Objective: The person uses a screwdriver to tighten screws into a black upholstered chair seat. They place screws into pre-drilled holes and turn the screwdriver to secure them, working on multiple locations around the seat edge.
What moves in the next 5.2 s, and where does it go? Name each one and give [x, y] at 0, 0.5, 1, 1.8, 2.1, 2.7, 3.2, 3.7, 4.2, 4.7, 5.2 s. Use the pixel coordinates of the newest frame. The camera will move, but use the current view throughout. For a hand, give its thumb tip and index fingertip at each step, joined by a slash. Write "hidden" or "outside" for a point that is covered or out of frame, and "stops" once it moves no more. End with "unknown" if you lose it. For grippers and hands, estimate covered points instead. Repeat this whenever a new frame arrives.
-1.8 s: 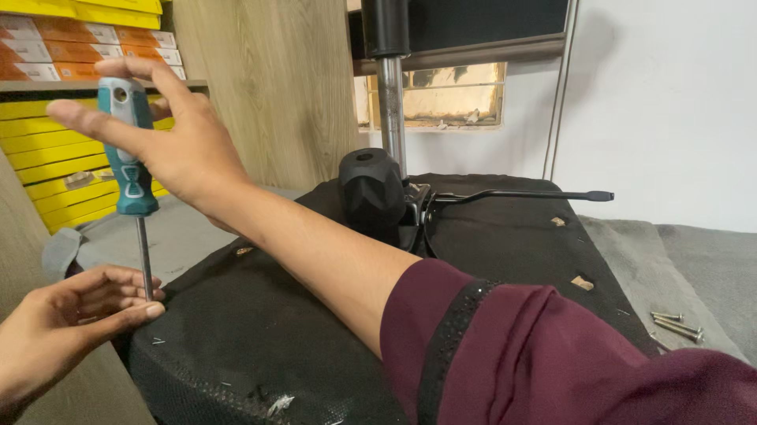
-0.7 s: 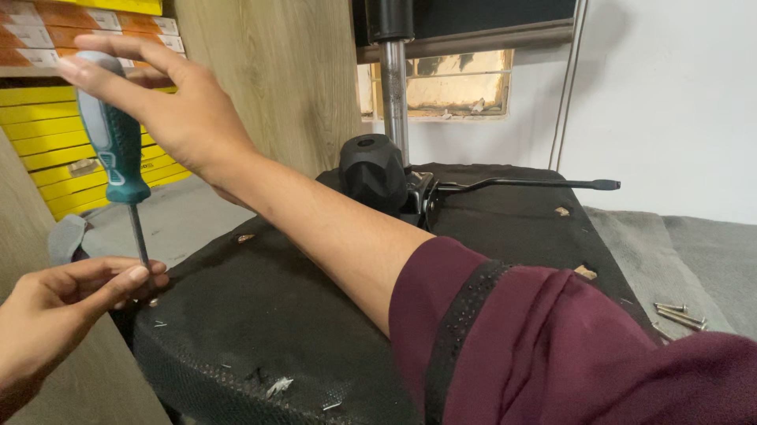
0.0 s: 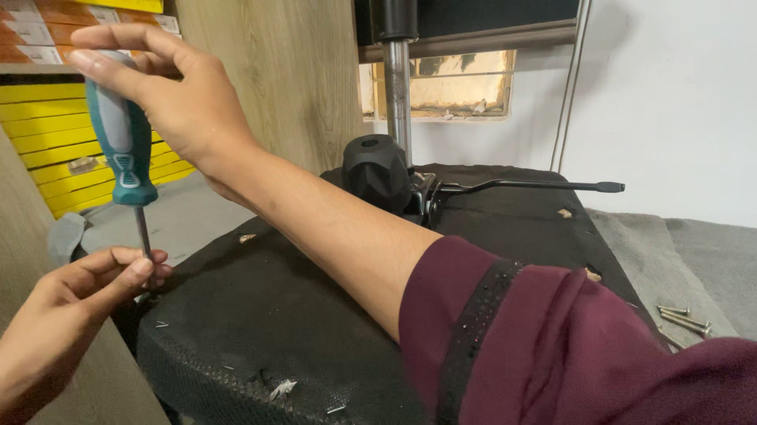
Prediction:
teal and grey screwdriver: [131, 175] [137, 173] [149, 177] [129, 172] [112, 173] [126, 173] [129, 176] [152, 179] [133, 178] [132, 174] [145, 171]
left hand: [142, 262]/[158, 268] [131, 254]/[147, 253] [146, 261]/[156, 274] [156, 295]/[144, 268] [149, 301]/[141, 271] [149, 298]/[146, 274] [145, 303]/[139, 278] [146, 304]/[145, 277] [143, 302]/[140, 277] stops
right hand: [84, 68]/[84, 54] [121, 66]/[105, 40] [125, 55]/[115, 32] [108, 76]/[98, 57] [82, 76]/[83, 57] [105, 73]/[93, 44] [113, 69]/[96, 43] [145, 69]/[133, 49] [114, 66]/[108, 41] [104, 68]/[107, 53] [128, 68]/[129, 53]

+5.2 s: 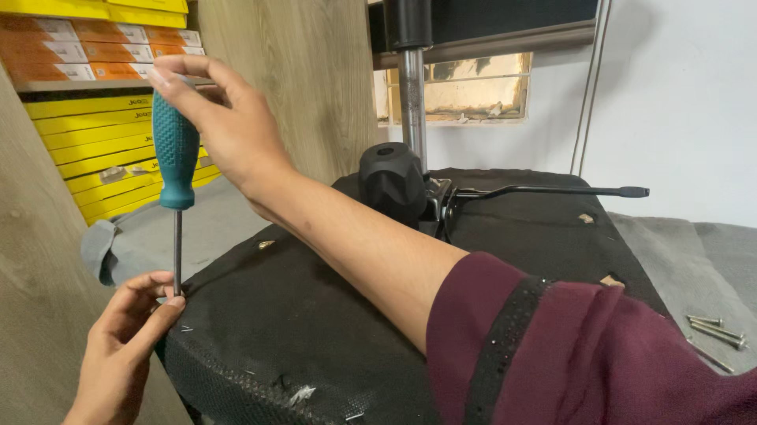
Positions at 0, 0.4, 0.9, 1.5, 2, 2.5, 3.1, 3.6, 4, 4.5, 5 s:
teal and grey screwdriver: [177, 182] [169, 184] [164, 184] [163, 184] [169, 185] [164, 183] [163, 184] [161, 185] [163, 184] stops
right hand: [163, 85]/[163, 72] [143, 71]/[135, 52] [137, 90]/[143, 67] [139, 104]/[151, 76] [146, 87]/[155, 69] [155, 81]/[143, 57] [141, 93]/[143, 70] [129, 104]/[141, 70] [143, 103]/[150, 75] [159, 99]/[159, 72] [148, 94]/[149, 73]

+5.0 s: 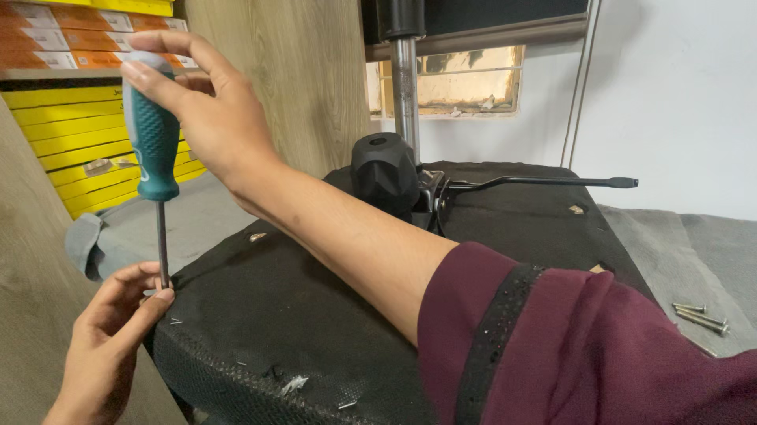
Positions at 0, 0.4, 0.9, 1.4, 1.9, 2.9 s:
right hand: [133, 77]/[133, 55] [144, 82]/[149, 54] [143, 59]/[142, 33] [146, 49]/[138, 28] [150, 79]/[151, 53] [138, 83]/[134, 46]

